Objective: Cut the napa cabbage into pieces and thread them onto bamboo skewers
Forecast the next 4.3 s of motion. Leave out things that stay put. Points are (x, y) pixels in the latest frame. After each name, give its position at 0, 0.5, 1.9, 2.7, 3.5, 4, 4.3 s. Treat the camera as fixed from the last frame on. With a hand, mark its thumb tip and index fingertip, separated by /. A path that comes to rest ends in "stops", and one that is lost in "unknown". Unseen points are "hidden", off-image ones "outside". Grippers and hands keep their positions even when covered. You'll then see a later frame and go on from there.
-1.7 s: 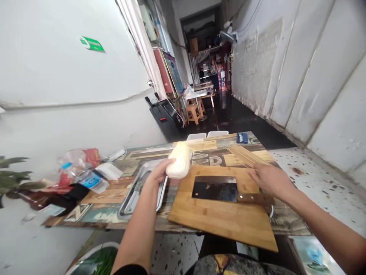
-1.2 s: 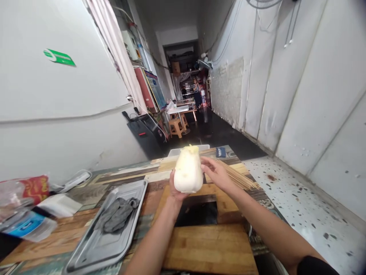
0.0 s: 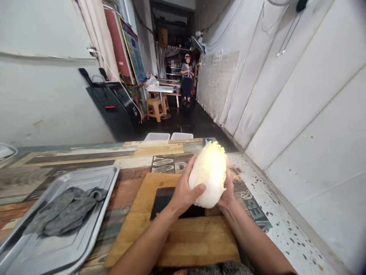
napa cabbage head: (209, 175) (205, 171) (220, 183) (211, 195) (177, 191) (149, 201) (135, 208)
cleaver with wooden handle: (186, 206) (186, 206) (186, 206) (186, 206) (186, 206) (191, 202) (200, 185)
left hand: (204, 182)/(195, 156) (206, 178)/(199, 161) (227, 203)/(215, 172) (219, 216)/(183, 175) (180, 207)/(167, 186) (152, 216)/(135, 189) (140, 218)/(121, 197)

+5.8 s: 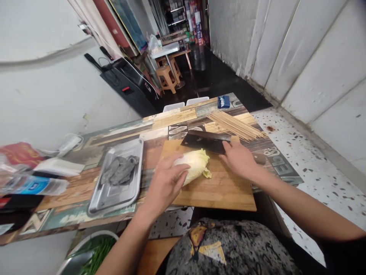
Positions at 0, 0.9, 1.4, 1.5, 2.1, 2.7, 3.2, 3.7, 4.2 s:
napa cabbage head: (190, 166) (192, 164) (188, 164) (184, 162) (182, 172) (184, 176) (185, 175) (184, 164) (187, 162)
cleaver with wooden handle: (210, 144) (210, 144) (209, 144) (209, 141) (201, 151) (203, 157) (180, 150) (208, 136) (201, 144)
left hand: (185, 172)/(189, 168) (186, 170)/(188, 169) (176, 169)/(179, 169) (172, 166)/(175, 165) (175, 169)/(178, 168) (175, 172)/(178, 172) (172, 171)/(175, 174) (173, 169)/(178, 171) (178, 162)/(187, 157)
right hand: (222, 154)/(224, 143) (219, 156)/(222, 150) (217, 155)/(221, 149) (218, 151)/(221, 147) (222, 150)/(237, 161) (215, 152)/(230, 161) (205, 151)/(216, 161) (219, 146)/(222, 142) (209, 154)/(212, 147)

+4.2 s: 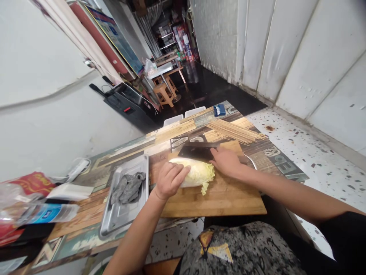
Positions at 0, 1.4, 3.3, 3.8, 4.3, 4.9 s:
napa cabbage head: (192, 172) (191, 168) hidden hidden (189, 164) (180, 169)
small cabbage leaf scrap: (204, 189) (204, 189) (204, 189) (204, 189) (204, 189) (211, 158)
left hand: (183, 173)/(191, 167) (183, 152)/(188, 147) unknown
right hand: (212, 161)/(214, 154) (238, 195)/(240, 202) (301, 170)/(303, 170) unknown

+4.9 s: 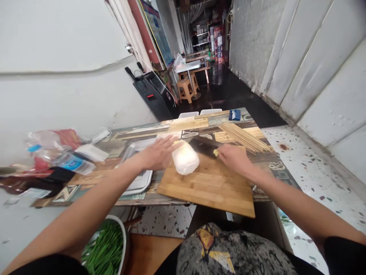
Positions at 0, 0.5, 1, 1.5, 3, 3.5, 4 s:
cleaver with wooden handle: (208, 148) (211, 149) (215, 136) (210, 146) (207, 146) (201, 143) hidden
left hand: (171, 160)/(182, 144) (189, 168)/(193, 144) (197, 164)/(188, 147) (197, 163)/(186, 151) (198, 164)/(188, 154) (197, 163)/(189, 153) (197, 163)/(192, 155)
right hand: (220, 155)/(220, 158) (220, 158)/(220, 152) (224, 145)/(226, 146) (224, 155)/(226, 159) (222, 152)/(225, 158) (213, 147)/(218, 155) unknown

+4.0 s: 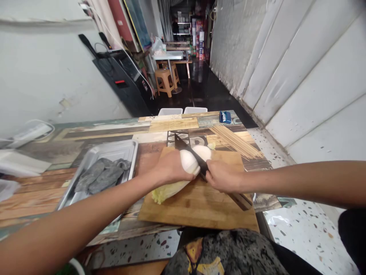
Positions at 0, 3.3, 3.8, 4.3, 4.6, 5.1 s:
napa cabbage head: (176, 176) hidden (205, 163) (196, 158) stops

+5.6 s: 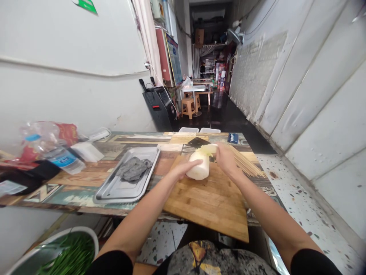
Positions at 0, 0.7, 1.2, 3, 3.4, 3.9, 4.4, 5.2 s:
napa cabbage head: (186, 166) (167, 170) (162, 172) (202, 161) (202, 165) (158, 182) (155, 177) (156, 167)
cabbage leaf: (209, 150) (213, 134) (192, 141) (180, 163) (180, 163) hidden hidden hidden
cabbage leaf: hidden hidden hidden hidden hidden (199, 160) (181, 166) (185, 162)
right hand: (218, 150)/(215, 145) (224, 134)/(219, 129) (194, 161)/(187, 155) (210, 163)/(209, 154) (215, 159)/(212, 152) (202, 154)/(196, 160) (183, 157)/(184, 155) (193, 161)/(187, 152)

